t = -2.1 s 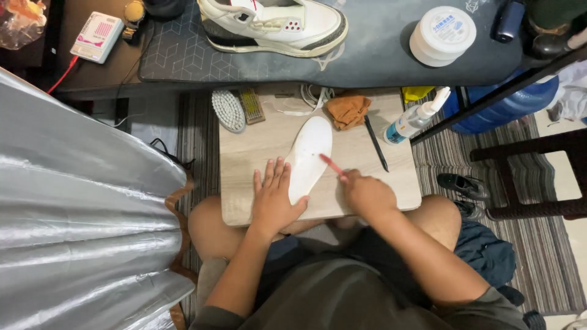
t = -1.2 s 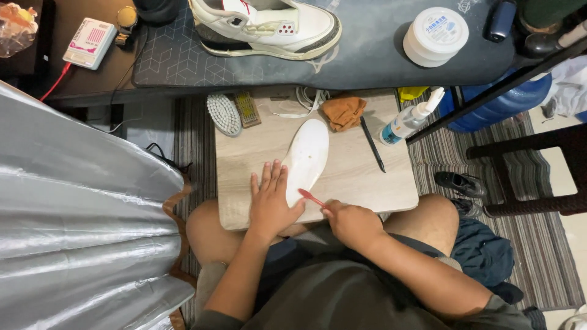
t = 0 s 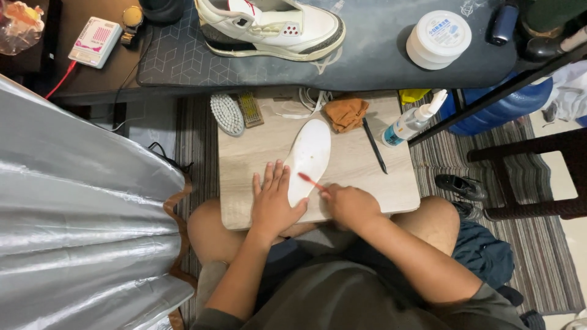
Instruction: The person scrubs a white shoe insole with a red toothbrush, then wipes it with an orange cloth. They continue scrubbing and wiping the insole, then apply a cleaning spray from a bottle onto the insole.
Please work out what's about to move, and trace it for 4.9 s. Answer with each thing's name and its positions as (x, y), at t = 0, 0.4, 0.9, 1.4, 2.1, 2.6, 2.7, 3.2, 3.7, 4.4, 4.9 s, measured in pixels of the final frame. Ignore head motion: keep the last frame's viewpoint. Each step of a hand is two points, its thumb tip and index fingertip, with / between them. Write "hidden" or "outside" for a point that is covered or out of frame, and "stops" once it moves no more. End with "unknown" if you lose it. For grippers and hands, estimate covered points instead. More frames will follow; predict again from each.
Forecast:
red toothbrush: (314, 183) (318, 163) (304, 188) (306, 175) (309, 172) (310, 164) (310, 160) (307, 183) (309, 182) (312, 162) (309, 170)
right hand: (323, 193)/(335, 197) (329, 171)/(340, 175) (318, 195)/(323, 196) (318, 182)/(327, 188) (320, 179)/(329, 183) (323, 172)/(334, 175) (323, 168)/(334, 173) (321, 188)/(329, 191) (320, 190)/(330, 194) (323, 171)/(333, 175) (322, 176)/(332, 180)

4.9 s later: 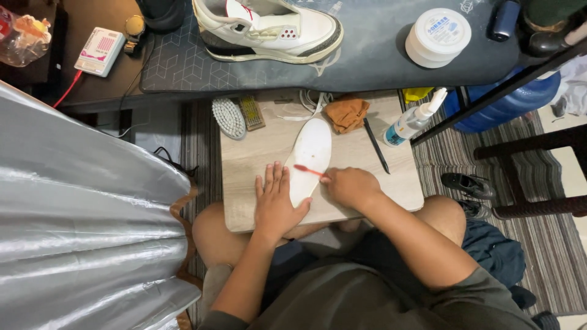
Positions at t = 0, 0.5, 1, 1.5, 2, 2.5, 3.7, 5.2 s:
red toothbrush: (311, 171) (307, 192) (312, 163) (308, 176) (313, 189) (306, 178) (305, 180) (310, 186)
right hand: (323, 177)/(334, 181) (321, 199)/(329, 202) (323, 172)/(334, 177) (321, 181)/(332, 186) (323, 196)/(335, 202) (314, 186)/(328, 193) (315, 189)/(327, 197) (321, 193)/(332, 200)

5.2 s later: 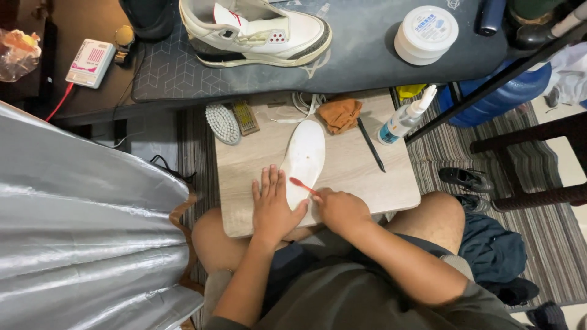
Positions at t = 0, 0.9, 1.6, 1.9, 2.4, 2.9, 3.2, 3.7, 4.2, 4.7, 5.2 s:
red toothbrush: (305, 188) (310, 188) (315, 195) (305, 188) (298, 181) (321, 185) (316, 184) (318, 172) (313, 192) (311, 197) (321, 175)
right hand: (316, 194)/(328, 201) (320, 196)/(332, 201) (329, 205)/(340, 210) (316, 197)/(328, 203) (309, 189)/(322, 196) (329, 194)/(343, 199) (326, 194)/(338, 199) (327, 181)/(340, 186) (323, 200)/(334, 204) (323, 206)/(334, 209) (330, 185)/(343, 191)

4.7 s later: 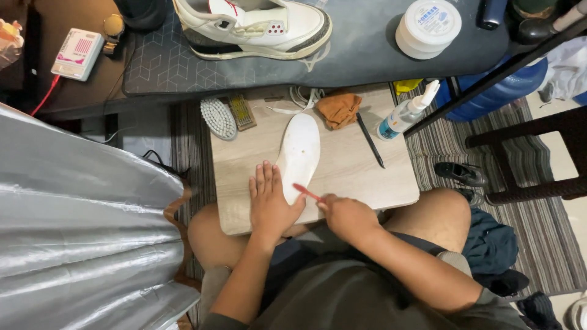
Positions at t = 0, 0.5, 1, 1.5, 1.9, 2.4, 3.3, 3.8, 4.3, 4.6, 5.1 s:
red toothbrush: (309, 193) (319, 172) (325, 160) (315, 193) (326, 181) (320, 172) (328, 161) (318, 176) (314, 195) (324, 170) (310, 186)
right hand: (321, 203)/(332, 206) (328, 182)/(341, 187) (334, 168)/(348, 175) (326, 201)/(338, 205) (340, 192)/(350, 193) (334, 181)/(345, 183) (337, 174)/(350, 177) (332, 187)/(340, 186) (326, 208)/(337, 210) (333, 182)/(346, 185) (324, 195)/(335, 196)

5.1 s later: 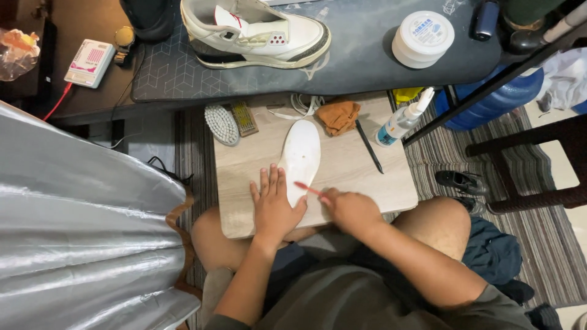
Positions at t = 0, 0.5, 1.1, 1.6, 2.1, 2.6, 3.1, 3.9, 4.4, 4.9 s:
red toothbrush: (310, 190) (304, 198) (302, 197) (306, 170) (303, 170) (302, 197) (300, 176) (302, 179) (306, 194) (321, 175)
right hand: (323, 198)/(335, 200) (317, 206)/(327, 208) (313, 202)/(322, 205) (318, 179)/(330, 181) (317, 176)/(325, 177) (317, 200)/(322, 201) (312, 182)/(320, 184) (314, 185)/(322, 188) (319, 199)/(326, 202) (333, 183)/(344, 187)

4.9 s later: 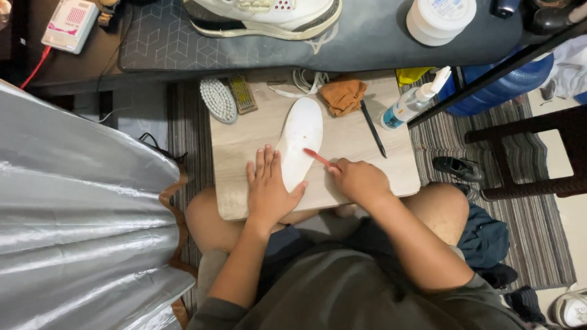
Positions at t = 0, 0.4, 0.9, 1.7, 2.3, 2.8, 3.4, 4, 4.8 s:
red toothbrush: (320, 159) (309, 170) (305, 180) (318, 158) (323, 145) (317, 164) (314, 168) (319, 163) (323, 157)
right hand: (333, 167)/(343, 172) (323, 177)/(333, 180) (318, 183)/(330, 189) (338, 159)/(347, 171) (342, 149)/(348, 159) (337, 165)/(346, 173) (336, 171)/(344, 177) (339, 167)/(347, 174) (343, 158)/(352, 173)

